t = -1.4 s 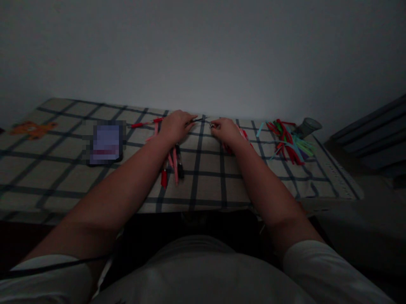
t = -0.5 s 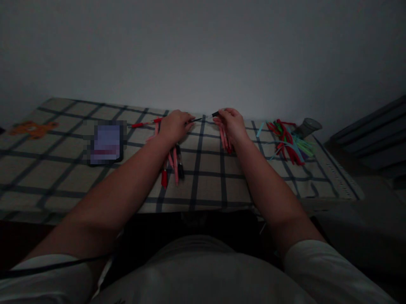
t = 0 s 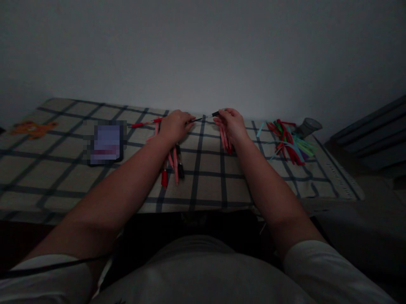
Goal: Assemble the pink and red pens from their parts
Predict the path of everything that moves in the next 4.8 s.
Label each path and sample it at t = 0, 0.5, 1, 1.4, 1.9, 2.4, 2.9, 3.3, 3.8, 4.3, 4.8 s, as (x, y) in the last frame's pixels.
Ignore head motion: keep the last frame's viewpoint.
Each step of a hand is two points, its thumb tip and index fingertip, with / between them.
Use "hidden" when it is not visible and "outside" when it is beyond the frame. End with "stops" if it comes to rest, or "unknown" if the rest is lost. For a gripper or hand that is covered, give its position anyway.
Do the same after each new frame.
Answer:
black pen grip with metal tip: (216, 113) (215, 114) (213, 115) (213, 115) (211, 116) (208, 118) (206, 119) (206, 119) (206, 119) (204, 121) (207, 123)
right hand: (215, 105)/(223, 111) (213, 107)/(221, 112) (210, 107)/(218, 113) (210, 108)/(217, 113) (208, 111)/(215, 114) (206, 117)/(211, 116) (206, 119)/(210, 117) (206, 119)/(209, 117) (205, 119)/(209, 118) (202, 115)/(213, 122) (203, 111)/(211, 122)

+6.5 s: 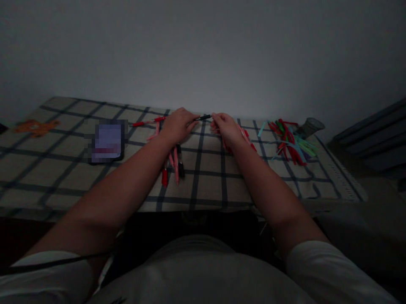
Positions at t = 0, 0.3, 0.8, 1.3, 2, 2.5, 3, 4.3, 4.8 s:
right hand: (208, 111)/(212, 120) (209, 114)/(210, 113) (207, 111)/(212, 120) (206, 110)/(212, 123) (207, 109)/(210, 112) (204, 112)/(210, 116) (208, 114)/(211, 122) (206, 110)/(212, 124) (207, 111)/(213, 127)

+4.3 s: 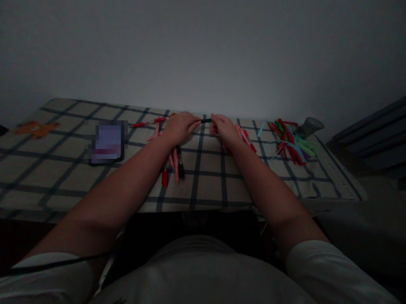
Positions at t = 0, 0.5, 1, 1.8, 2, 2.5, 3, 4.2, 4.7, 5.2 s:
left hand: (198, 122)/(200, 122) (198, 122)/(199, 121) (197, 123)/(199, 121) (197, 124)/(200, 122) (198, 123)/(200, 122) (197, 124)/(199, 122) (199, 125)/(199, 124) (196, 126)/(198, 126) (198, 127)/(196, 127) (202, 130)/(199, 131)
right hand: (206, 110)/(211, 125) (206, 111)/(212, 127) (205, 109)/(213, 126) (202, 110)/(211, 128) (201, 110)/(210, 127) (203, 112)/(211, 129) (204, 111)/(213, 127) (207, 110)/(214, 127) (205, 108)/(214, 126) (197, 116)/(206, 125)

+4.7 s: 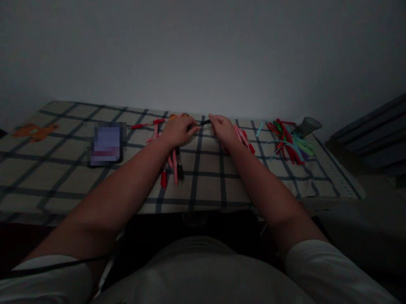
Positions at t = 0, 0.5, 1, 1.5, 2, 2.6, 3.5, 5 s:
black pen: (198, 124) (200, 127) (209, 124) (208, 125) (207, 124) (207, 125) (208, 120) (235, 131)
left hand: (197, 128)/(195, 128) (201, 131)/(198, 132) (201, 147)/(201, 135) (202, 146)/(201, 137) (201, 146)/(199, 137) (201, 146)/(201, 137) (201, 145)/(203, 131) (202, 141)/(204, 128)
right hand: (203, 110)/(212, 126) (196, 117)/(204, 126) (206, 113)/(210, 121) (202, 112)/(208, 124) (202, 112)/(208, 121) (203, 114)/(209, 124) (204, 116)/(205, 116) (230, 125)/(232, 122)

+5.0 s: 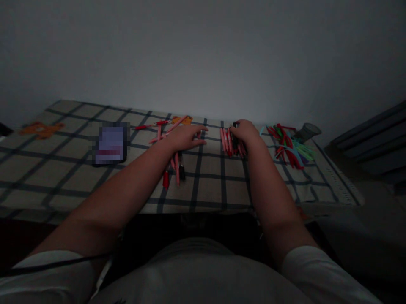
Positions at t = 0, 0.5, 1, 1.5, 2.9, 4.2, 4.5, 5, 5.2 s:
black pen: (236, 134) (235, 135) (234, 146) (233, 138) stops
black pen: (181, 164) (181, 164) (181, 164) (181, 164) (188, 167) (196, 125) stops
left hand: (204, 143)/(207, 130) (196, 126)/(196, 119) (187, 118)/(186, 114) (183, 115)/(182, 112) (190, 123)/(191, 121) (198, 129)/(198, 126) (197, 131)/(196, 129) (199, 130)/(201, 129) (199, 130)/(201, 131)
right hand: (232, 128)/(233, 126) (231, 131)/(235, 125) (230, 129)/(235, 124) (186, 145)/(179, 146) (189, 149)/(186, 148) (206, 117)/(208, 130) (205, 115)/(208, 131) stops

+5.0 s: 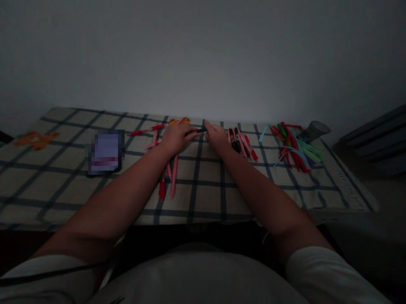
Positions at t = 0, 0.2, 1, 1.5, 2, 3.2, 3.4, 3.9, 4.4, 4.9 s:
small metal pen tip: hidden hidden hidden hidden (202, 127) (204, 128) (203, 128) (205, 126) (204, 124) (210, 118)
left hand: (198, 134)/(199, 132) (198, 134)/(200, 133) (194, 133)/(193, 130) (194, 130)/(196, 128) (193, 132)/(196, 128) (196, 131)/(200, 128) (197, 131)/(200, 127) (195, 130)/(199, 127) stops
right hand: (200, 116)/(208, 134) (200, 116)/(208, 135) (202, 118)/(208, 134) (203, 122)/(206, 132) (200, 123)/(203, 130) (201, 119)/(207, 133) (200, 121)/(207, 134) (201, 127)/(204, 128) (201, 120)/(204, 125) (209, 121)/(207, 119)

